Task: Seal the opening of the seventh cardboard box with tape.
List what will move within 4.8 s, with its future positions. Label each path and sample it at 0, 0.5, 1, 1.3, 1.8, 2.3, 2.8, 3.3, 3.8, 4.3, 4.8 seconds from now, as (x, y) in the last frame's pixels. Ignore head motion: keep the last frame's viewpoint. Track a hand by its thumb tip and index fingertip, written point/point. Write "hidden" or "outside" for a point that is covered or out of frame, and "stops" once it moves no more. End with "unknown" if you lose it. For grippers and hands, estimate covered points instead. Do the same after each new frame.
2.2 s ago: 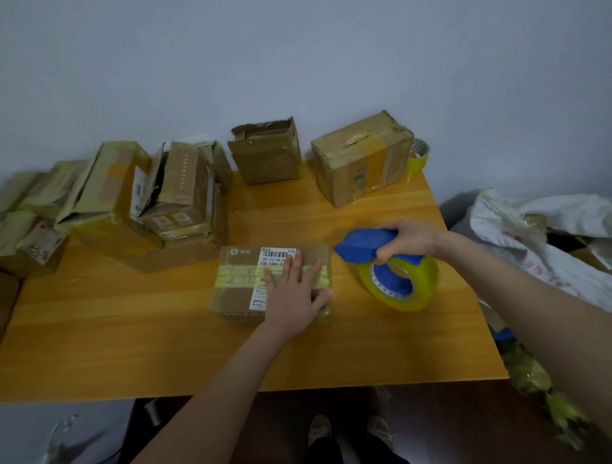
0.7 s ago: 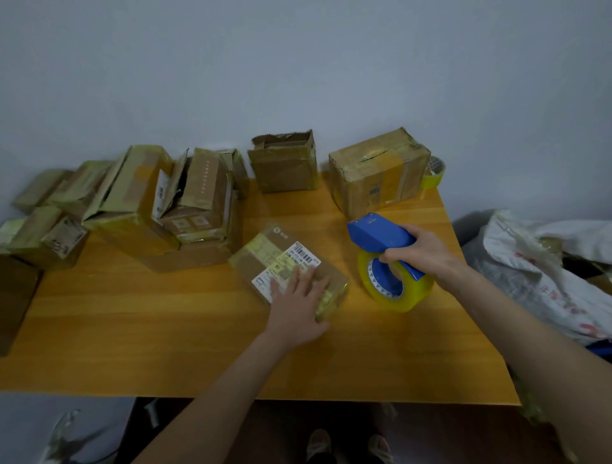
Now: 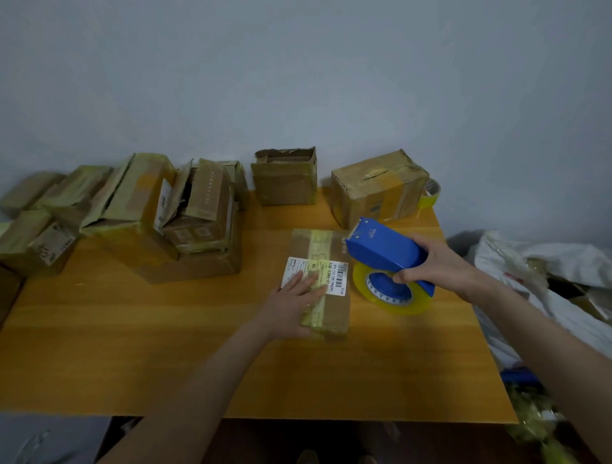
blue tape dispenser with yellowish tape roll: (388, 267) (371, 266) (361, 273) (362, 282) (366, 283) (369, 284) (371, 290) (370, 292) (371, 292) (367, 299) (360, 294)
left hand: (318, 333)/(326, 281) (331, 275)/(326, 256) (319, 265)/(319, 268) (313, 261)/(306, 263) (325, 270)/(328, 286) (328, 279)/(331, 295) (333, 267)/(343, 261) (335, 268)/(332, 268) (320, 269)/(326, 269) (310, 291)/(318, 282) (306, 284)/(314, 275)
right hand: (393, 283)/(389, 253) (378, 283)/(370, 247) (368, 286)/(357, 253) (368, 294)/(355, 261) (375, 301)/(359, 264) (377, 303)/(365, 264) (388, 300)/(365, 261) (387, 301)/(363, 261) (384, 307)/(363, 267) (374, 321)/(361, 283) (368, 316)/(356, 277)

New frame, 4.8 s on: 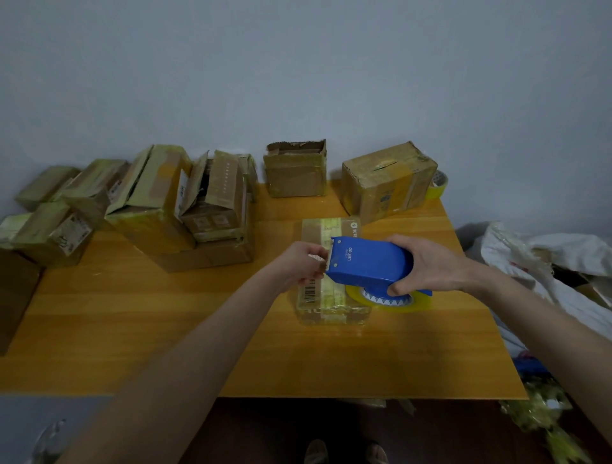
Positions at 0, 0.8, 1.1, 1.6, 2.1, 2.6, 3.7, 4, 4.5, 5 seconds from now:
flat cardboard box with yellow tape and white label: (331, 270) (331, 270) (331, 270) (331, 270) (331, 270) (331, 270) (328, 255) stops
blue tape dispenser with yellowish tape roll: (379, 273) (407, 295) (421, 308) (424, 308) (411, 306) (397, 296) (422, 301) (409, 294) (420, 279) (406, 293)
left hand: (324, 266)/(331, 258) (285, 287)/(283, 286) (287, 296)/(286, 297) (290, 298)/(289, 299) (296, 298)/(292, 299) (274, 294)/(259, 267) (347, 314)/(345, 278) (349, 315)/(347, 279) (349, 312)/(345, 278) (311, 278)/(308, 267)
right hand: (387, 293)/(374, 257) (415, 312)/(394, 271) (430, 325)/(410, 283) (432, 323)/(409, 280) (418, 321)/(400, 282) (400, 308)/(388, 272) (419, 311)/(403, 282) (395, 304)/(386, 283) (400, 276)/(403, 260) (415, 278)/(412, 288)

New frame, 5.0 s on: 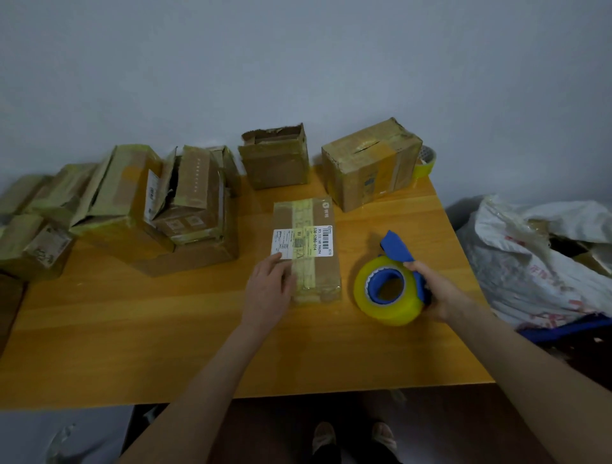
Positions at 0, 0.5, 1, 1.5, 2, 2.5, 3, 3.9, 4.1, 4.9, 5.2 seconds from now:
flat cardboard box with yellow tape and white label: (305, 250) (303, 251) (301, 250) (300, 250) (298, 249) (298, 247) (298, 246) (293, 245) (289, 255) (319, 266) (319, 267)
left hand: (292, 275)/(289, 262) (258, 278)/(256, 265) (291, 284)/(270, 263) (268, 281)/(260, 273) (270, 292)/(261, 285) (295, 292)/(265, 266) (281, 293)/(278, 277) (295, 284)/(283, 246) (252, 273)/(241, 239) (316, 278)/(277, 254) (313, 282)/(285, 258)
right hand: (401, 266)/(398, 276) (409, 256)/(424, 251) (305, 287)/(329, 252) (327, 267)/(348, 259) (327, 287)/(338, 258) (305, 293)/(330, 258) (325, 292)/(325, 254) (329, 243)/(339, 213) (321, 252)/(338, 247) (400, 292)/(427, 290) (405, 278)/(426, 272)

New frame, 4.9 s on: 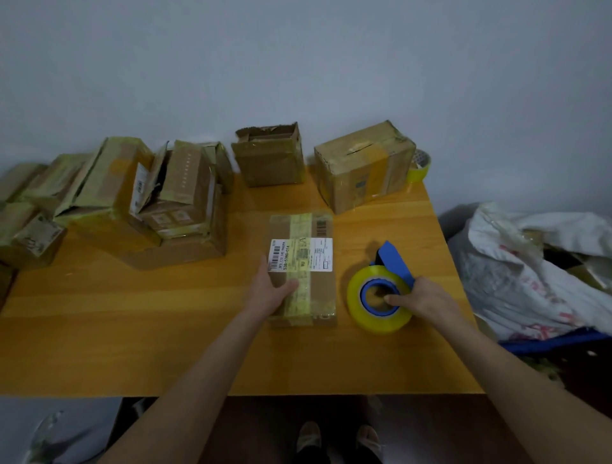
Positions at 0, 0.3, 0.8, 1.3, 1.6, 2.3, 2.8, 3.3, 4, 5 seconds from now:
flat cardboard box with yellow tape and white label: (301, 268) (301, 269) (301, 274) (277, 287) (277, 287) (277, 287) (277, 287) (277, 287) (277, 287) (302, 259)
blue tape dispenser with yellowish tape roll: (382, 291) (383, 285) (386, 288) (378, 257) (362, 261) (340, 271) (346, 314) (388, 322) (370, 294) (394, 293)
left hand: (299, 280)/(262, 253) (296, 283)/(270, 258) (297, 291)/(264, 260) (305, 224)/(317, 242) (322, 233)/(325, 245) (293, 266)/(295, 268) (265, 302)/(266, 309) (253, 316)/(254, 327) (257, 297)/(259, 305) (322, 320)/(317, 277)
right hand: (384, 298)/(412, 297) (389, 284)/(411, 278) (373, 285)/(387, 268) (406, 276)/(378, 229) (394, 280)/(364, 234) (360, 291)/(330, 239) (367, 331)/(333, 285) (411, 342)/(376, 288) (387, 310)/(364, 266) (403, 310)/(376, 265)

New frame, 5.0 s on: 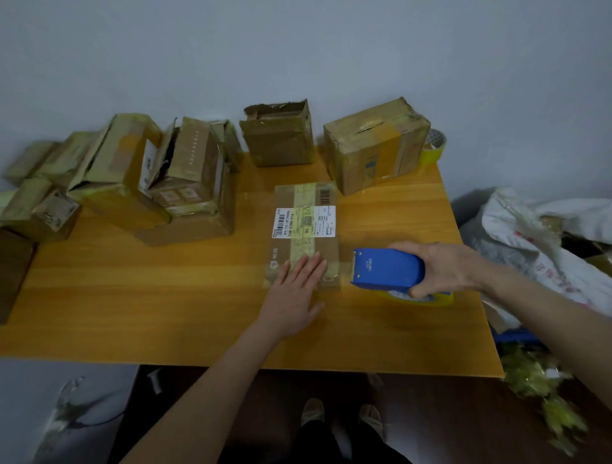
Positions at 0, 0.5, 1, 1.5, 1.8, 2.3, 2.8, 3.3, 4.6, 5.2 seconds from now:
flat cardboard box with yellow tape and white label: (304, 234) (307, 233) (302, 233) (301, 233) (299, 233) (298, 231) (298, 232) (301, 230) (234, 132) outside
blue tape dispenser with yellowish tape roll: (399, 274) (387, 274) (400, 245) (381, 251) (388, 251) stops
left hand: (326, 299)/(322, 257) (327, 303)/(324, 256) (330, 298)/(324, 257) (288, 265)/(271, 241) (301, 260)/(266, 251) (273, 261)/(266, 253) (278, 276)/(271, 258) (284, 274)/(275, 253) (212, 179)/(194, 157) outside
right hand: (408, 291)/(383, 246) (380, 286)/(368, 264) (383, 236)/(394, 227) (395, 236)/(397, 253) (324, 257)/(353, 243) (328, 260)/(346, 249) (330, 273)/(339, 243) (322, 274)/(333, 245) (255, 178)/(275, 143) (0, 78)/(12, 48)

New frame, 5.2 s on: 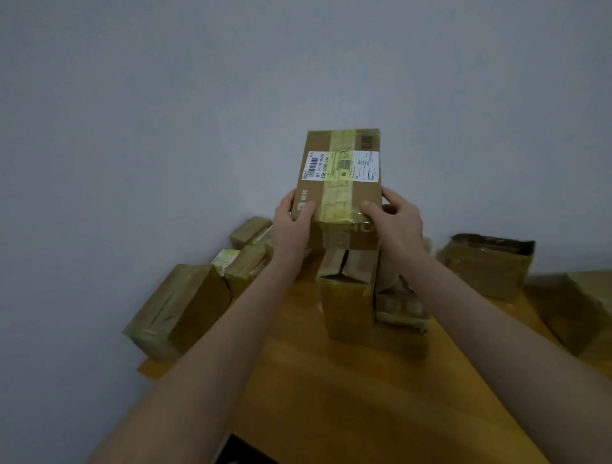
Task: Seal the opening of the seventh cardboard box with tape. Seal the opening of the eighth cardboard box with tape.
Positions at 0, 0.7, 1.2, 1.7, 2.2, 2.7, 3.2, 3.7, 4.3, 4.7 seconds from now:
flat cardboard box with yellow tape and white label: (339, 185) (242, 224) (234, 234) stops
small cardboard box with dotted flaps: (402, 287) (402, 287) (402, 287) (402, 287) (399, 276) (435, 281) (476, 274) (529, 376) (462, 380) (510, 411)
left hand: (309, 202)/(301, 189) (217, 226)/(213, 219) (220, 227)/(220, 218) (317, 231)/(309, 222) (334, 256)/(325, 268) (380, 251)/(363, 233) (449, 239)/(434, 214) (497, 343)/(469, 329) (435, 361)/(417, 351) (476, 396)/(450, 363)
right hand: (363, 201)/(371, 182) (240, 236)/(247, 228) (237, 235)/(248, 228) (352, 225)/(368, 213) (417, 284)/(439, 290) (460, 285)/(476, 300) (518, 292)/(520, 300) (608, 372)/(610, 388) (518, 379)/(525, 371) (576, 402)/(597, 401)

